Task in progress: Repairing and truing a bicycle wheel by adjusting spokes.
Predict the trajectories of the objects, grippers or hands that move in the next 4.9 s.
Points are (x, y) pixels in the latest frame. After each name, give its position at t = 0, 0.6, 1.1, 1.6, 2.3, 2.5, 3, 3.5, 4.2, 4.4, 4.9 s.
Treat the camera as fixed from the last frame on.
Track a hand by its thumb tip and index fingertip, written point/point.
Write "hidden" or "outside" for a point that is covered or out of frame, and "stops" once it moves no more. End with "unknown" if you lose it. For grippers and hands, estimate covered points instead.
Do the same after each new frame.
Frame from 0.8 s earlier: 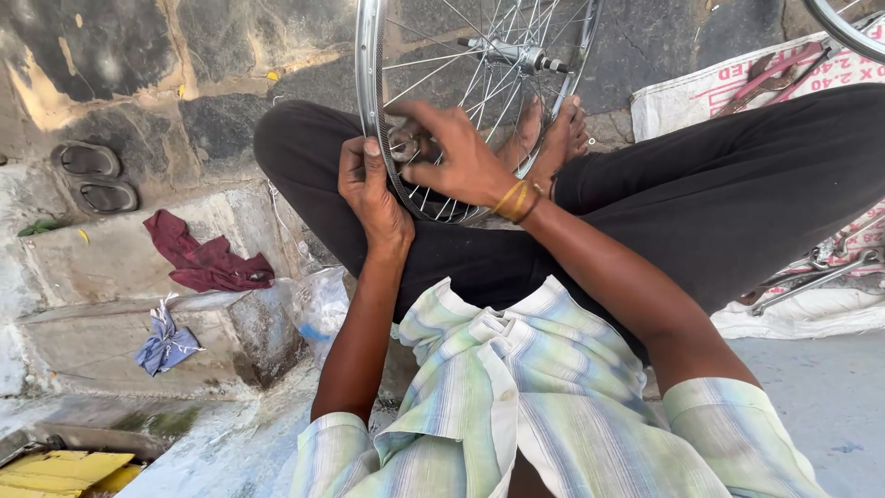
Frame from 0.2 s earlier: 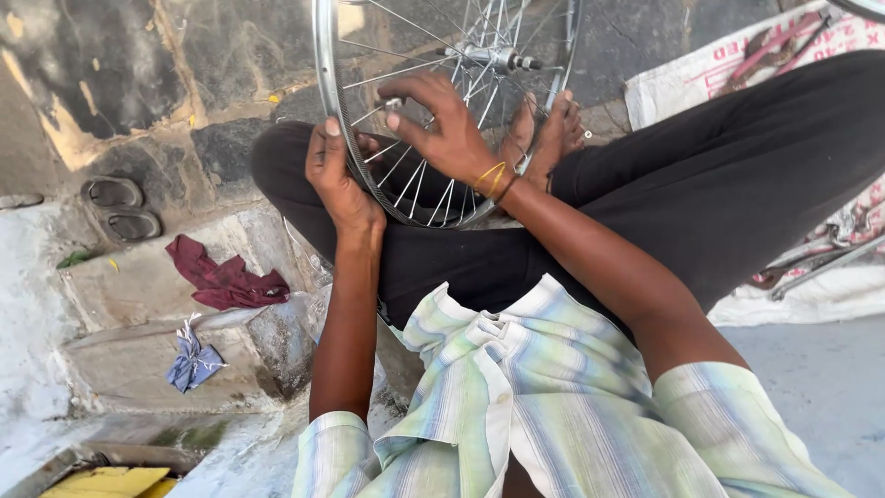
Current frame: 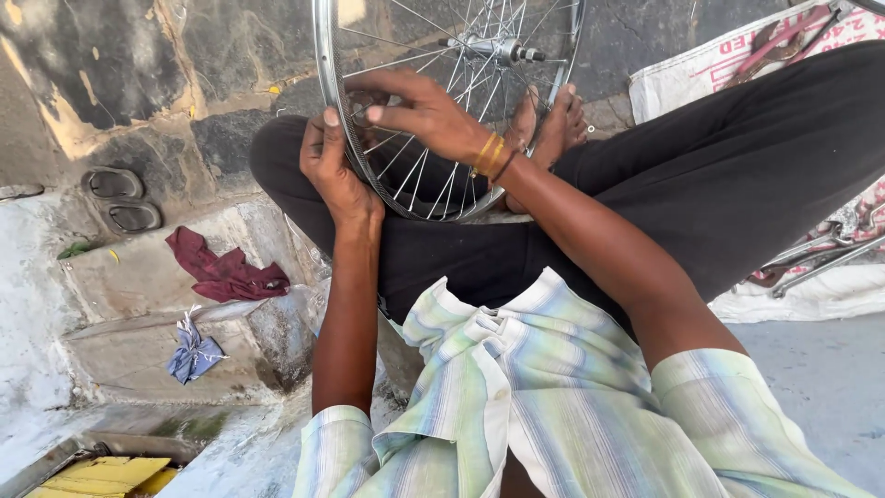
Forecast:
silver spoked bicycle wheel: (463, 55) (468, 50) (465, 47) (468, 49) (463, 62) (461, 55) (463, 57) (463, 60) (464, 58) (458, 63) (432, 101)
small round metal spoke wrench: (365, 111) (366, 109) (362, 104) (363, 101) (385, 129) (390, 130) (380, 132) (388, 139) (381, 133) (384, 133) (841, 189)
left hand: (326, 112)/(348, 114) (331, 110)/(345, 108) (327, 112)/(342, 119) (327, 103)/(343, 110) (356, 128)/(373, 146) (354, 126)/(369, 142) (352, 135)/(370, 137) (353, 132)/(370, 134) (352, 129)/(372, 135) (351, 133)/(368, 141) (345, 162)/(348, 158)
right hand: (369, 119)/(357, 89) (375, 114)/(369, 88) (370, 137)/(349, 86) (366, 123)/(361, 104) (395, 136)/(378, 103) (389, 144)/(391, 116) (399, 161)/(379, 126) (388, 154)/(381, 110) (391, 166)/(371, 121) (380, 147)/(378, 118) (813, 193)/(882, 183)

